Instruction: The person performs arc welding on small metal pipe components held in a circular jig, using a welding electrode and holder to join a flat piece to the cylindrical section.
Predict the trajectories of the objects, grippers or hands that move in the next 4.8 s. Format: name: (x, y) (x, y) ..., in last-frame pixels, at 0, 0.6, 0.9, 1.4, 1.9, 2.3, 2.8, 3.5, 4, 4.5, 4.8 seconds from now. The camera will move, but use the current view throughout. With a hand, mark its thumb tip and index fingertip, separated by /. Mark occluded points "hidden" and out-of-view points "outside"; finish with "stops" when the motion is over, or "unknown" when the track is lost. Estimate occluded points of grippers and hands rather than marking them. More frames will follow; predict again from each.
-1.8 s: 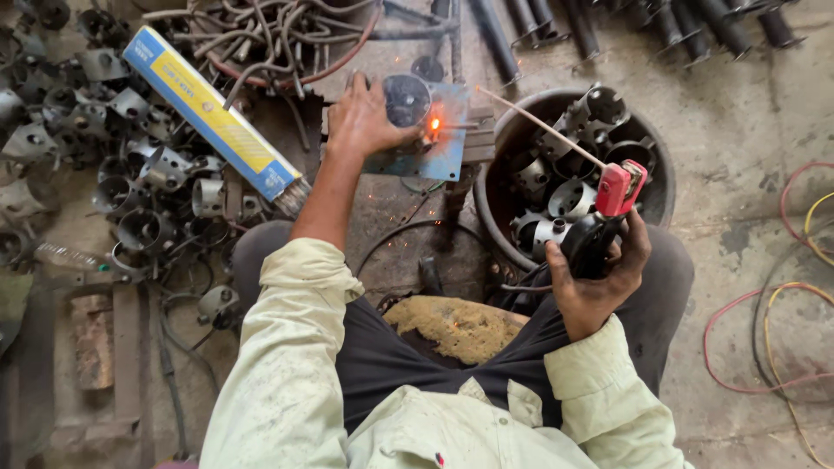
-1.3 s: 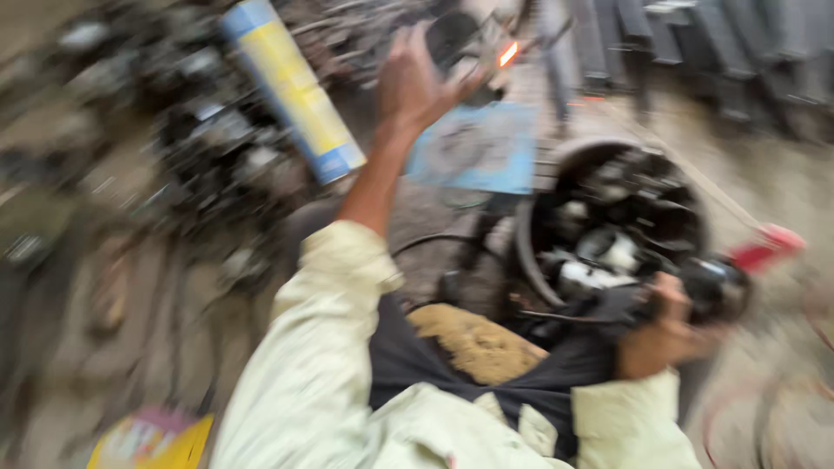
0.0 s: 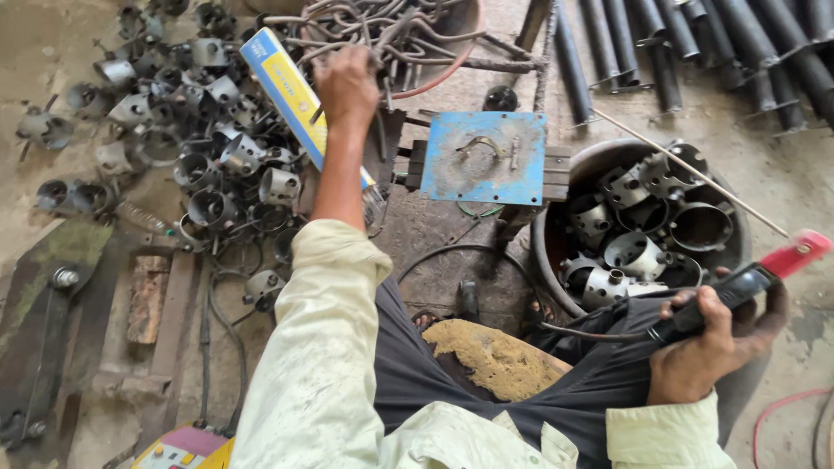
red and black electrode holder with welding rod: (743, 287) (744, 286) (750, 285) outside outside outside (790, 290) (754, 285) (750, 280) (745, 275) (723, 268)
steel pipe collar with holes and studs: (678, 169) (678, 169) (678, 169) (678, 169) (678, 169) (701, 182) (481, 120) (456, 136) (459, 137) (460, 133) (453, 131)
bent steel rod: hidden (494, 145) (495, 145) (476, 133) (508, 136) (508, 136) (508, 136) (473, 144) (473, 142) (471, 140) (464, 135)
blue square jig plate: (483, 156) (483, 156) (483, 156) (483, 156) (483, 156) (483, 156) (483, 156) (483, 156) (483, 156) (463, 155) (461, 152)
left hand: (366, 73)/(365, 54) (470, 141)/(476, 133) (462, 148)/(482, 132) (545, 160)/(565, 145) (668, 203)/(714, 179) (692, 193)/(689, 170) (492, 128)/(497, 116) (433, 109)/(432, 109) (442, 110)/(433, 104) (443, 107)/(438, 103) (429, 111)/(423, 105)
right hand: (704, 297)/(778, 281) (709, 292)/(775, 276) (718, 293)/(783, 271) (812, 317)/outside (833, 303)/outside (821, 301)/outside (735, 280)/(818, 296) (702, 278)/(787, 289) (697, 274)/(784, 284) (692, 272)/(777, 279) (675, 268)/(751, 266)

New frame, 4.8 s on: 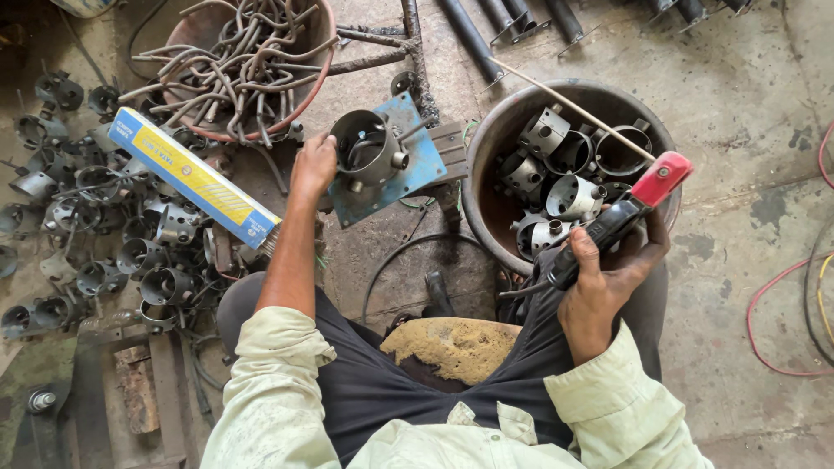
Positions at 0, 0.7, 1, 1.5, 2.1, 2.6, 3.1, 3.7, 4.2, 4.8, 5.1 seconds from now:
red and black electrode holder with welding rod: (620, 218) (595, 219) (552, 216) (525, 228) (524, 228) (513, 235) (499, 238) (496, 237) stops
left hand: (330, 137)/(327, 131) (374, 163)/(333, 109) (372, 168)/(336, 100) (369, 168)/(337, 98) (371, 168)/(333, 102) (373, 165)/(330, 106) (378, 157)/(330, 101) (372, 157)/(332, 99) (377, 157)/(325, 99) stops
right hand: (576, 231)/(647, 207) (546, 239)/(618, 205) (503, 251)/(581, 211) (483, 260)/(550, 216) (483, 263)/(549, 216) (477, 266)/(537, 218) (466, 269)/(518, 222) (466, 274)/(506, 223) stops

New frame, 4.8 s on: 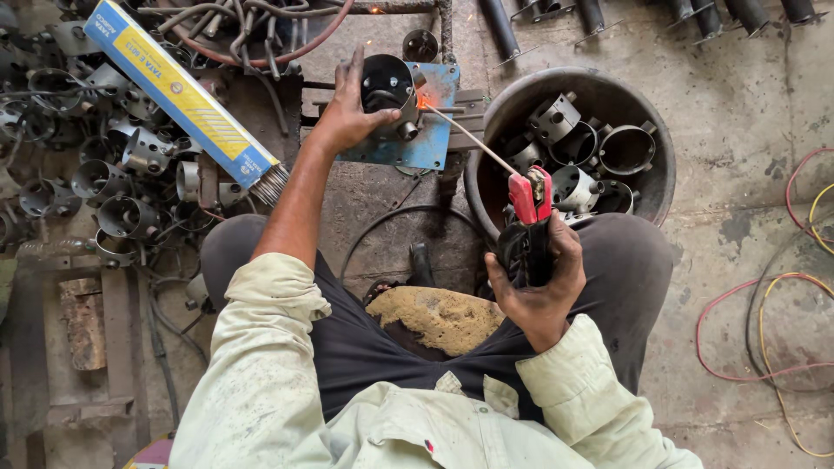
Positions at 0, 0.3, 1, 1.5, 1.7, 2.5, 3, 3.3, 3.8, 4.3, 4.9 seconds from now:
red and black electrode holder with welding rod: (529, 227) (529, 228) (532, 228) (527, 225) (530, 226) (536, 220) (557, 216) stops
right hand: (490, 255)/(551, 217) (490, 256)/(551, 218) (493, 259)/(554, 222) (489, 255)/(551, 218) (490, 258)/(549, 214) (493, 253)/(556, 210) (513, 245)/(575, 215) (506, 244)/(570, 212) (506, 247)/(566, 212) stops

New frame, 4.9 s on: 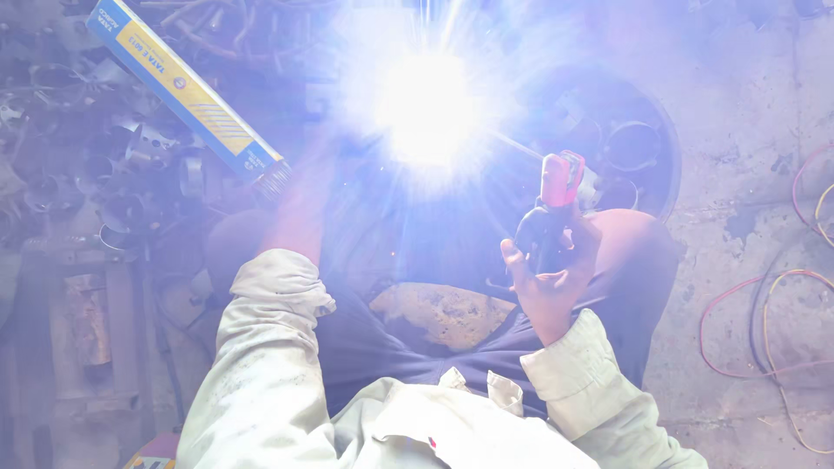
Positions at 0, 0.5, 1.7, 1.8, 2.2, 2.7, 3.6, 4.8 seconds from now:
left hand: (404, 118)/(356, 41) (400, 116)/(352, 42) (394, 113)/(340, 28) stops

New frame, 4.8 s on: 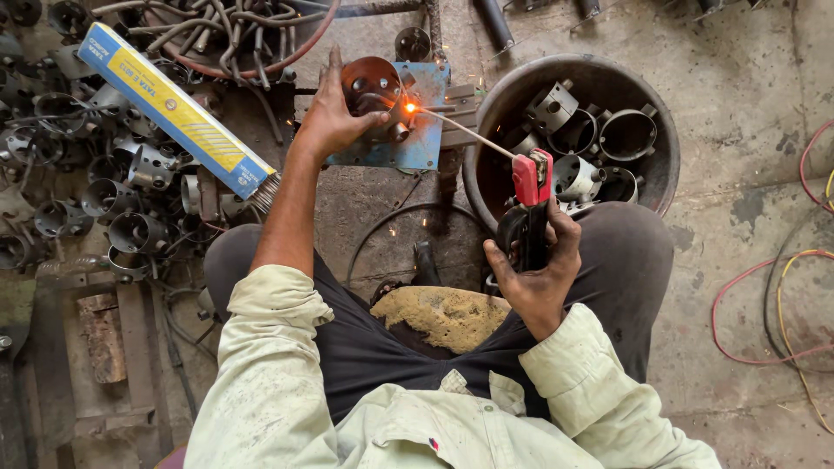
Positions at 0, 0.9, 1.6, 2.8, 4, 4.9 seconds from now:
red and black electrode holder with welding rod: (529, 208) (586, 198) (589, 193) (550, 209) (531, 202) (523, 202)
left hand: (386, 123)/(326, 42) (387, 122)/(330, 44) (388, 99)/(325, 89) (394, 128)/(346, 58) (399, 122)/(347, 57) (393, 121)/(350, 61)
right hand: (487, 242)/(546, 201) (533, 224)/(603, 200) (537, 220)/(610, 188) (506, 242)/(570, 198) (493, 235)/(550, 188) (488, 238)/(542, 188)

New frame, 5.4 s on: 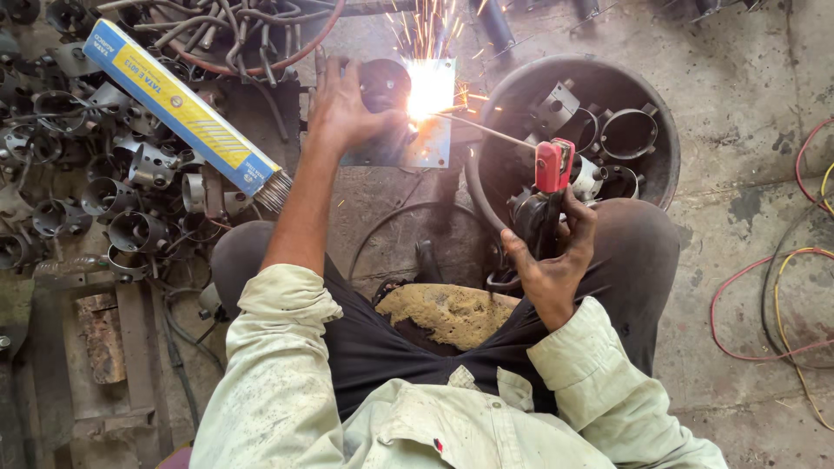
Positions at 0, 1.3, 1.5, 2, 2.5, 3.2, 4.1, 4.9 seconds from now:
red and black electrode holder with welding rod: (545, 199) (536, 207) (530, 208) stops
right hand: (507, 230)/(561, 191) (494, 238)/(557, 196) (493, 242)/(550, 196) (488, 242)/(544, 202) (485, 242)/(539, 195) (492, 239)/(548, 196) stops

